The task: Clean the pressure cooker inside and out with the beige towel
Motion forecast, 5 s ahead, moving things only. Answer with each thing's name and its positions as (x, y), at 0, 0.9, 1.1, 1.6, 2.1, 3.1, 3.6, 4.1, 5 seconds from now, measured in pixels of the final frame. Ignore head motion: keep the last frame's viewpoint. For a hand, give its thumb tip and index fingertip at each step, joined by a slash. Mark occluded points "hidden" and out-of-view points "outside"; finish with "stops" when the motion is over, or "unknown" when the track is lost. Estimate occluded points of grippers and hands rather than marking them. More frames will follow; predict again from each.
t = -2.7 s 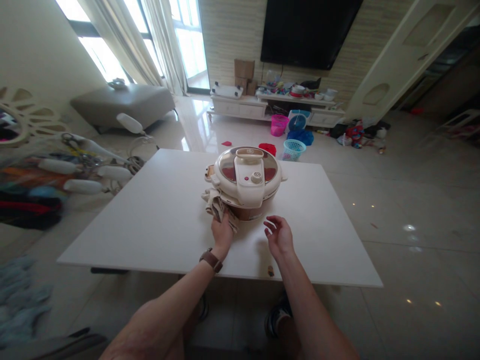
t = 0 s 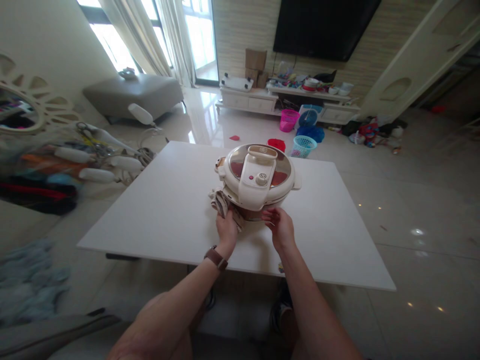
beige patterned towel: (223, 206) (242, 219) (235, 217) (213, 186) (229, 210) (246, 226) (208, 196) (215, 196) (227, 176)
left hand: (234, 209)/(230, 203) (249, 222)/(245, 219) (237, 215)/(234, 211) (222, 190)/(219, 184) (239, 212)/(236, 207) (244, 223)/(241, 219) (212, 197)/(207, 191) (221, 199)/(219, 194) (233, 196)/(227, 187)
right hand: (273, 205)/(270, 210) (286, 211)/(285, 212) (282, 210)/(281, 211) (272, 209)/(270, 211) (279, 210)/(277, 212) (289, 208)/(289, 210) (289, 208)/(289, 210) (285, 208)/(285, 210) (284, 209)/(284, 210)

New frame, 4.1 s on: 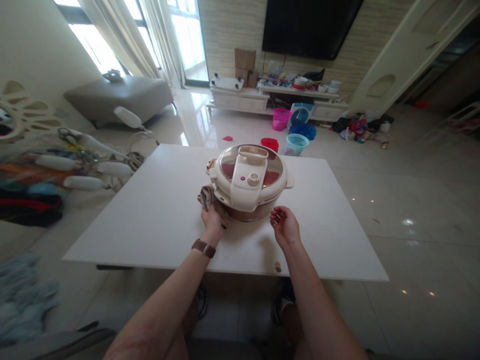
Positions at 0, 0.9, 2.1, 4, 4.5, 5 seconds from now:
beige patterned towel: (209, 199) (219, 178) (220, 179) (221, 168) (231, 195) (242, 222)
left hand: (214, 202)/(212, 197) (225, 198)/(219, 189) (227, 201)/(225, 186) (227, 183)/(234, 169) unknown
right hand: (279, 207)/(278, 209) (278, 208)/(277, 210) (276, 209)/(276, 210) (283, 208)/(284, 211) (276, 209)/(276, 211) (270, 210)/(257, 216)

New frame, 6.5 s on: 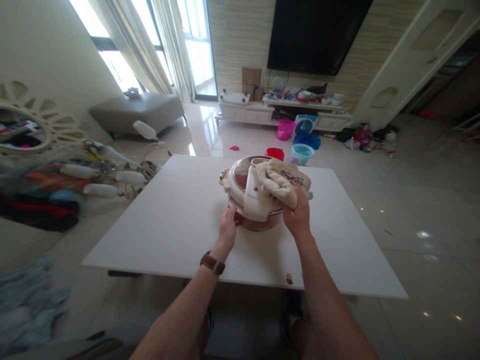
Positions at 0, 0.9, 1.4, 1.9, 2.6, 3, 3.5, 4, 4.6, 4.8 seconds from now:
beige patterned towel: (282, 183) (287, 196) (285, 223) (279, 227) (271, 232) (274, 229) (309, 214) (288, 209) (297, 210) (292, 215)
right hand: (280, 200)/(278, 183) (281, 219)/(289, 201) (275, 227)/(277, 221) unknown

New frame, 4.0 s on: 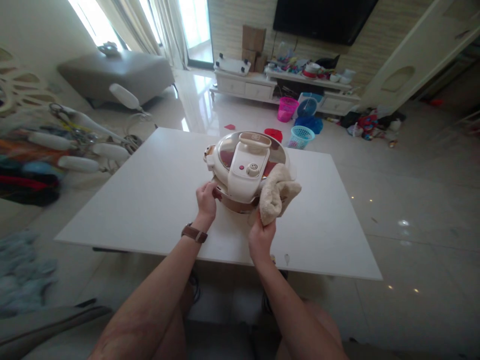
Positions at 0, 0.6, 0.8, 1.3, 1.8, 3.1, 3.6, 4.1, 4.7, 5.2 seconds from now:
beige patterned towel: (277, 193) (286, 194) (278, 200) (261, 184) (236, 189) (279, 197) (276, 199) (279, 196) (274, 200) (271, 205)
right hand: (258, 210)/(264, 202) (280, 196)/(280, 193) (273, 201)/(276, 199) (250, 206)/(260, 193) (243, 216)/(243, 198) (273, 201)/(276, 197) (274, 201)/(277, 197) (277, 201)/(279, 196) (273, 202)/(276, 198) (268, 207)/(272, 202)

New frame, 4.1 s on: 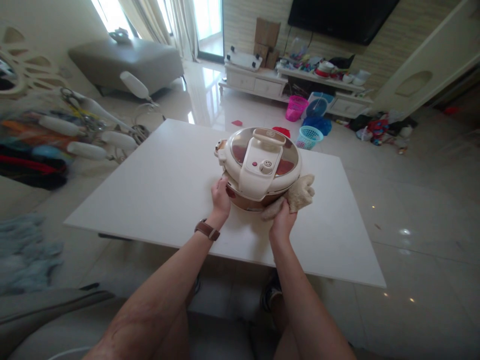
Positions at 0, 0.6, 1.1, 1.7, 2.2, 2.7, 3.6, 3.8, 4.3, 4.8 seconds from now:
beige patterned towel: (296, 195) (291, 199) (286, 204) (285, 204) (307, 209) (297, 214) (284, 216) stops
cream and brown pressure cooker: (261, 168) (261, 168) (261, 168) (261, 168) (261, 168) (261, 168) (254, 171) (249, 173) (245, 176) (255, 179)
left hand: (226, 175)/(228, 186) (227, 176)/(228, 186) (227, 176)/(228, 186) (227, 176)/(228, 186) (227, 175)/(228, 186) (227, 176)/(228, 185) (226, 182)/(228, 197) (210, 176)/(214, 189) (221, 198)/(218, 191) (220, 179)/(222, 178)
right hand: (285, 200)/(286, 195) (282, 201)/(284, 197) (277, 206)/(279, 201) (280, 205)/(282, 201) (318, 208)/(314, 202) (325, 218)/(331, 218) (313, 194)/(306, 187) (305, 195)/(297, 195) (288, 187)/(289, 195) (280, 209)/(280, 218)

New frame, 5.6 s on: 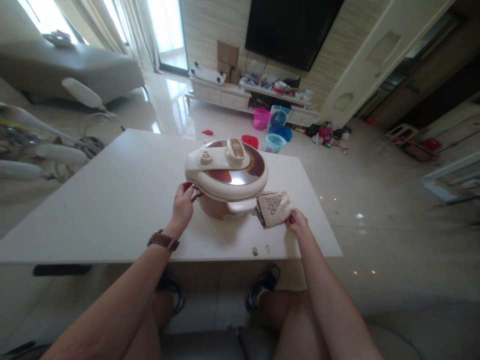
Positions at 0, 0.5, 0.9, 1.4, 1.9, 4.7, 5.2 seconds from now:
beige patterned towel: (273, 208) (298, 229) hidden outside (143, 257) hidden (217, 224)
left hand: (194, 186)/(195, 186) (218, 234)/(215, 227) (261, 285)/(258, 254) (230, 273)/(244, 263) (168, 212)/(169, 205) unknown
right hand: (289, 207)/(294, 211) (305, 210)/(309, 218) (329, 283)/(319, 262) (303, 269)/(300, 258) (289, 249)/(285, 245) (247, 199)/(241, 208) (257, 202)/(253, 206)

